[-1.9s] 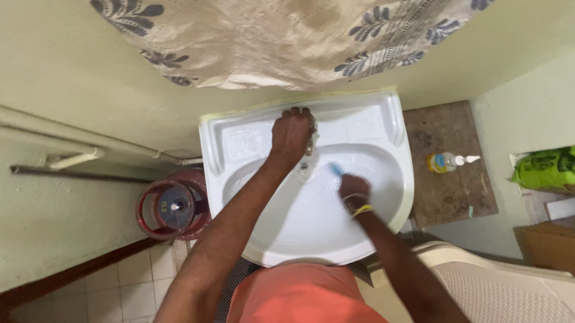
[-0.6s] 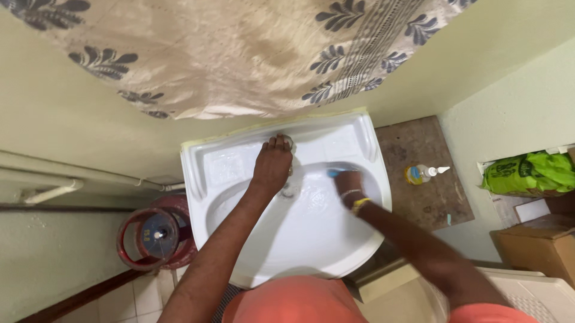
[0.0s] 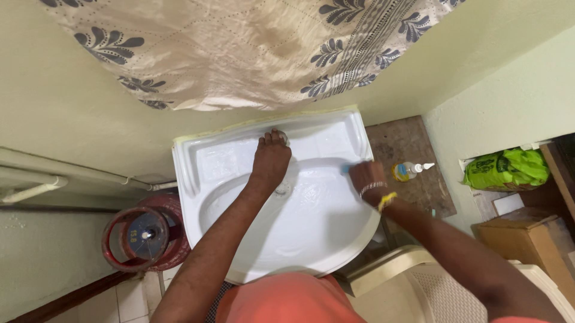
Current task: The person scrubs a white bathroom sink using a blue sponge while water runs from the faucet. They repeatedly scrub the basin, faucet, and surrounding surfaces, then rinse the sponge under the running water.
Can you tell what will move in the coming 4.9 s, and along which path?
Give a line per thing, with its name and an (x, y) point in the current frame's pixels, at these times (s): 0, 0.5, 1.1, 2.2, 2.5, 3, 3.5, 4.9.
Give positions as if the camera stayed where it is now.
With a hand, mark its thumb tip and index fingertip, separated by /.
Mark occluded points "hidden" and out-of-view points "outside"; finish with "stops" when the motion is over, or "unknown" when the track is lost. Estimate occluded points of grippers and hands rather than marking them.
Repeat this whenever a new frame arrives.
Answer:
blue scrub brush: (346, 170) (328, 188) (314, 168) (288, 173) (292, 173) (298, 172) (287, 177) (330, 123)
right hand: (359, 175)/(359, 178) (337, 195)/(340, 199) (308, 172)/(308, 176) (280, 178)/(282, 182) (274, 182)/(279, 185) (287, 176)/(292, 180) (288, 186)/(289, 192) (344, 126)/(341, 119)

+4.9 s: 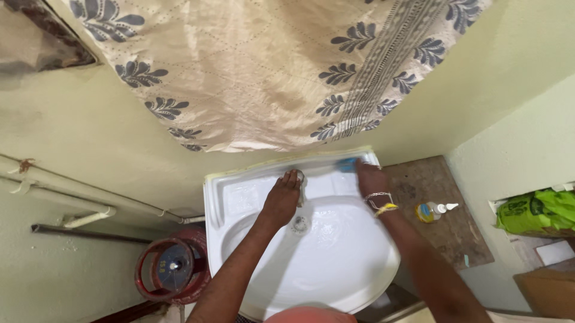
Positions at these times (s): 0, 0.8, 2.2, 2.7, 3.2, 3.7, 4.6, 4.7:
blue scrub brush: (349, 165) (358, 180) (326, 200) (309, 211) (310, 213) (311, 216) (295, 226) (294, 226)
left hand: (290, 196)/(296, 179) (288, 195)/(297, 178) (289, 199)/(296, 180) (294, 202)/(296, 181) (296, 206)/(296, 188) (294, 200)/(298, 188) (297, 206)/(301, 187) (297, 206)/(299, 189)
right hand: (362, 168)/(359, 162) (362, 185)/(365, 193) (335, 212)/(334, 213) (301, 221)/(305, 222) (265, 231)/(265, 236) (298, 224)/(299, 221) (283, 238)/(281, 241) (293, 230)/(291, 234)

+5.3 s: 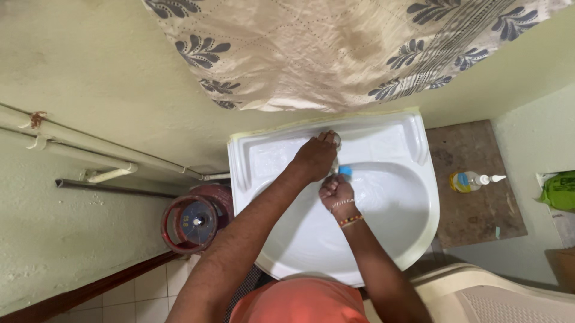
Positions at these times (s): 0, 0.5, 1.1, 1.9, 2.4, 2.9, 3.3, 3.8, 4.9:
blue scrub brush: (345, 172) (341, 172) (388, 171) (312, 188) (321, 191) (304, 255) (319, 250) (339, 245) (373, 183)
right hand: (330, 178)/(333, 182) (340, 181)/(344, 184) (385, 173)/(385, 177) (304, 189)/(313, 196) (325, 196)/(327, 197) (315, 253)/(321, 254) (287, 235)/(288, 235) (334, 245)/(351, 253) (378, 194)/(381, 199)

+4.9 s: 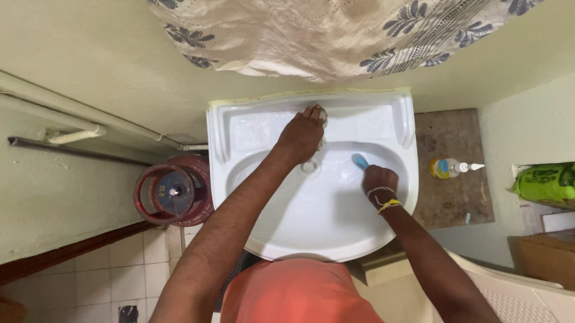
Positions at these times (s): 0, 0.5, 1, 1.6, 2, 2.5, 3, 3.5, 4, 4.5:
blue scrub brush: (361, 162) (342, 154) (269, 220) (251, 180) (294, 222) (388, 177) (348, 171) (310, 149) (320, 145) (341, 146)
right hand: (366, 174)/(368, 179) (350, 157)/(351, 163) (278, 225)/(287, 228) (260, 201)/(263, 193) (289, 223)/(308, 221) (387, 193)/(388, 197) (355, 178)/(355, 180) (309, 154)/(313, 160) (317, 149)/(323, 156) (340, 149)/(346, 156)

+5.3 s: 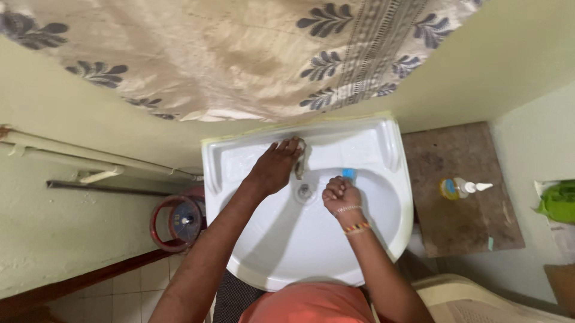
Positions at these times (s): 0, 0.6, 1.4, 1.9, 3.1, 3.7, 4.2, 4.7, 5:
blue scrub brush: (348, 175) hidden hidden (281, 185) (288, 159) (290, 170) (232, 177) (278, 146) (231, 164)
left hand: (283, 165)/(298, 151) (283, 166)/(299, 149) (285, 171)/(300, 151) (262, 197)/(261, 202) (283, 175)/(280, 175) (281, 189)/(282, 189) (228, 192)/(230, 197) (264, 158)/(265, 157) (226, 178)/(225, 182)
right hand: (338, 180)/(341, 185) (266, 200)/(265, 202) (246, 221)/(249, 224) (287, 204)/(290, 197) (306, 162)/(292, 146) (302, 164)/(292, 145) stops

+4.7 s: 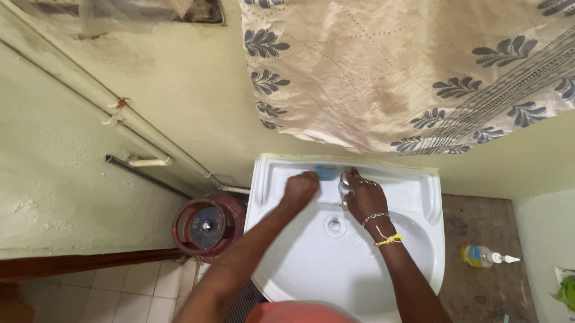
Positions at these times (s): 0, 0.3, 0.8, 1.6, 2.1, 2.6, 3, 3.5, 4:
blue scrub brush: (323, 173) (275, 178) (309, 197) (296, 189) (302, 191) (362, 228) hidden hidden hidden
left hand: (308, 181)/(309, 180) (267, 190)/(266, 193) (299, 206)/(298, 209) (288, 199)/(289, 202) (290, 205)/(291, 207) (330, 240)/(325, 233) (338, 198)/(349, 184) (333, 197)/(349, 184) (335, 202)/(348, 184)
right hand: (350, 196)/(347, 176) (350, 196)/(346, 176) (348, 194)/(345, 174) (356, 198)/(345, 177) (351, 200)/(352, 181) (353, 234)/(349, 231) (271, 227)/(270, 229) (272, 232)/(275, 236) (282, 248)/(283, 249)

